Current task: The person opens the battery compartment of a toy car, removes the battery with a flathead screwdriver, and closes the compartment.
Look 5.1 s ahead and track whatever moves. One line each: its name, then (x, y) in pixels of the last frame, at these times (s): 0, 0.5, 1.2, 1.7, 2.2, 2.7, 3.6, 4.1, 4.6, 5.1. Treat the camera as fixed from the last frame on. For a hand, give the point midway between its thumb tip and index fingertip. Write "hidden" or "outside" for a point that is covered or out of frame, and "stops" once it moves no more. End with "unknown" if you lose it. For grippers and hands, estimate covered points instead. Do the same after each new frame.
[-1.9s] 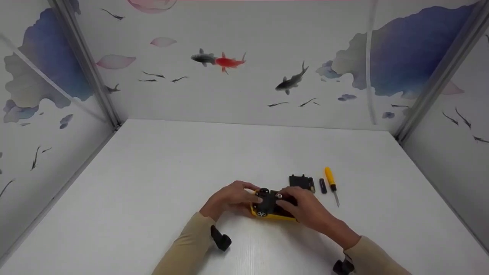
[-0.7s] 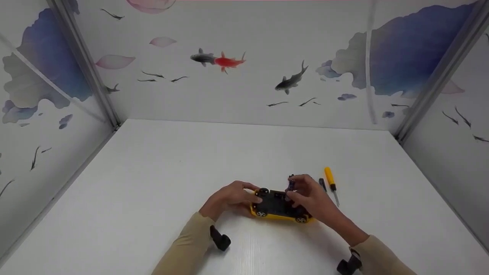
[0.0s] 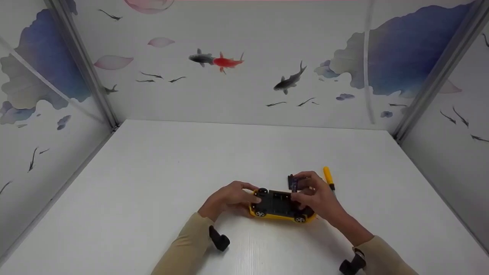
yellow toy car: (282, 206) (283, 206) (283, 207) (284, 206) (283, 206) (283, 206) (283, 206) (282, 204) (276, 189) (274, 176)
dark blue AA battery: (294, 186) (296, 187) (313, 180) (320, 179) (317, 181) stops
left hand: (264, 197) (263, 197) (263, 196) (264, 197) (264, 197) (264, 197) (263, 197) (262, 195) (256, 184) (256, 177)
right hand: (295, 187) (297, 189) (313, 182) (320, 181) (318, 181) (318, 183) (305, 188) (309, 189) (308, 184) (305, 175)

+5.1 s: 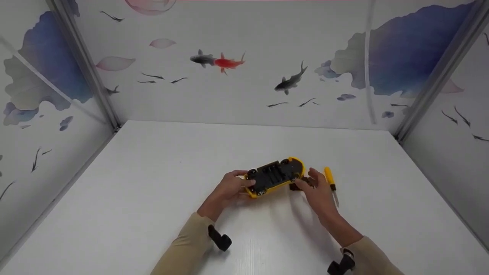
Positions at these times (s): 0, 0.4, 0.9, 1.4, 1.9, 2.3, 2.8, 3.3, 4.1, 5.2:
yellow toy car: (275, 176) (274, 171) (275, 169) (277, 172) (278, 174) (273, 183) (270, 188) (266, 192) stops
left hand: (257, 177) (259, 174) (263, 174) (268, 180) (266, 174) (265, 173) (262, 177) (258, 181) stops
right hand: (306, 175) (298, 171) (298, 164) (296, 165) (297, 166) (290, 171) (285, 175) (289, 177) (303, 173) (302, 174)

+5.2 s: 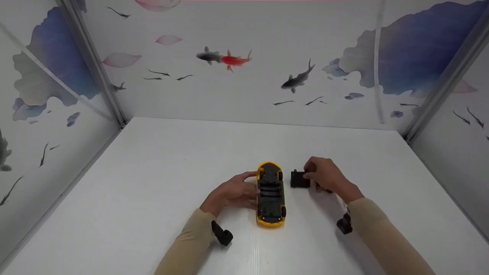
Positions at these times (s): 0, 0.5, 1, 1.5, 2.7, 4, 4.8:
black battery cover: (300, 180) (295, 171) (279, 178) (271, 189) stops
right hand: (308, 173) (306, 167) (290, 171) (281, 181) (281, 183) stops

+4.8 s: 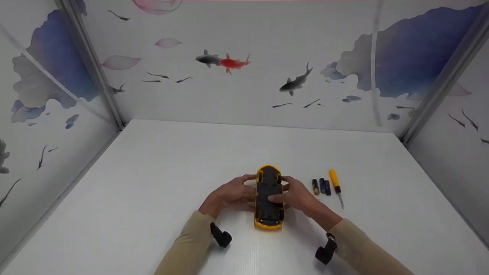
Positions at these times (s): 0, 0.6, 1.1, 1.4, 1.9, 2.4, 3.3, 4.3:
yellow toy car: (269, 197) (268, 197) (268, 197) (268, 197) (269, 198) (269, 197) (258, 183) (258, 179)
black battery cover: (269, 194) (268, 194) (268, 194) (268, 194) (269, 195) (269, 194) (259, 182) hidden
left hand: (263, 187) (263, 186) (263, 185) (263, 185) (264, 187) (264, 188) (253, 174) (255, 178)
right hand: (278, 187) (278, 185) (279, 183) (279, 182) (279, 183) (279, 185) (269, 182) (265, 179)

